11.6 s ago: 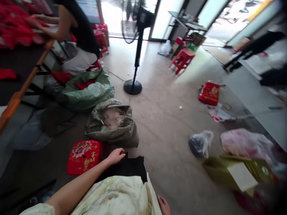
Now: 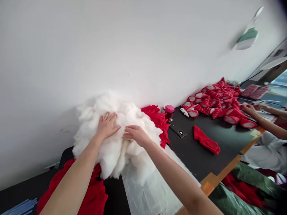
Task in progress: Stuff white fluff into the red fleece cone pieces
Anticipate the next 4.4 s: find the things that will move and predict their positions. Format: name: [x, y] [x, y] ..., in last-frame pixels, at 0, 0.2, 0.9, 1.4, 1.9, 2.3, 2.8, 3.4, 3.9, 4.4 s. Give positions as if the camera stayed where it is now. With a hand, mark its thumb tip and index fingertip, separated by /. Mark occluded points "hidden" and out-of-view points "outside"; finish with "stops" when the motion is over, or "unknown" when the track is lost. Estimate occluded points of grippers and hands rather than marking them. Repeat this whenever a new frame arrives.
large bundle of white fluff: [117, 131] [118, 132] [129, 156] stops
red fleece cone piece: hidden hidden hidden hidden hidden [83, 212] outside [138, 210] [138, 213] [135, 203]
left hand: [120, 125]/[118, 115] [122, 128]/[120, 119] [114, 168]/[115, 155] outside/[145, 214] [145, 188]/[144, 177] outside outside outside/[140, 212] [146, 174]/[153, 168] [147, 206]/[143, 189]
right hand: [126, 125]/[125, 125] [127, 121]/[126, 114] [141, 143]/[137, 134] [154, 201]/[149, 188] [145, 180]/[142, 172] [145, 183]/[144, 175] outside/[138, 208] [145, 204]/[139, 197] [151, 176]/[147, 174] unknown

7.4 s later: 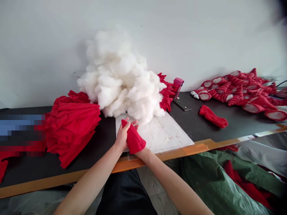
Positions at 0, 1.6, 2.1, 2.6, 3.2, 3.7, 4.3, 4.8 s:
red fleece cone piece: [134, 138] [130, 132] [135, 134] [135, 131] [136, 133] [156, 116] [166, 126] [151, 130]
left hand: [131, 121]/[128, 118] [125, 120]/[133, 122] [127, 120]/[134, 123] [130, 121]/[134, 121] [138, 125]/[136, 125] [160, 110]/[159, 109] [162, 119]/[166, 118] [151, 123]/[149, 121]

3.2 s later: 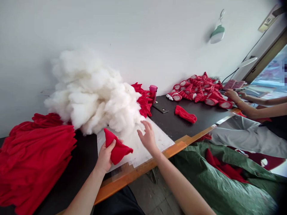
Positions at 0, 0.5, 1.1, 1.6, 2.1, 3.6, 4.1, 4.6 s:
red fleece cone piece: [117, 148] [135, 125] [145, 133] [132, 141] [124, 141] [119, 144] [105, 139] [126, 131]
left hand: [117, 139]/[117, 138] [139, 118]/[138, 117] [141, 127]/[144, 126] [129, 134]/[129, 131] [121, 136]/[122, 133] [113, 136]/[120, 137] [104, 130]/[102, 134] [131, 125]/[131, 125]

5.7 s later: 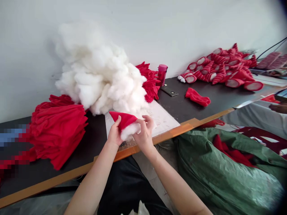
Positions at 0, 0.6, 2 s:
red fleece cone piece: [124, 121] [126, 121] [133, 123]
left hand: [124, 114]/[129, 117] [124, 130]/[122, 129] [126, 134]/[123, 126]

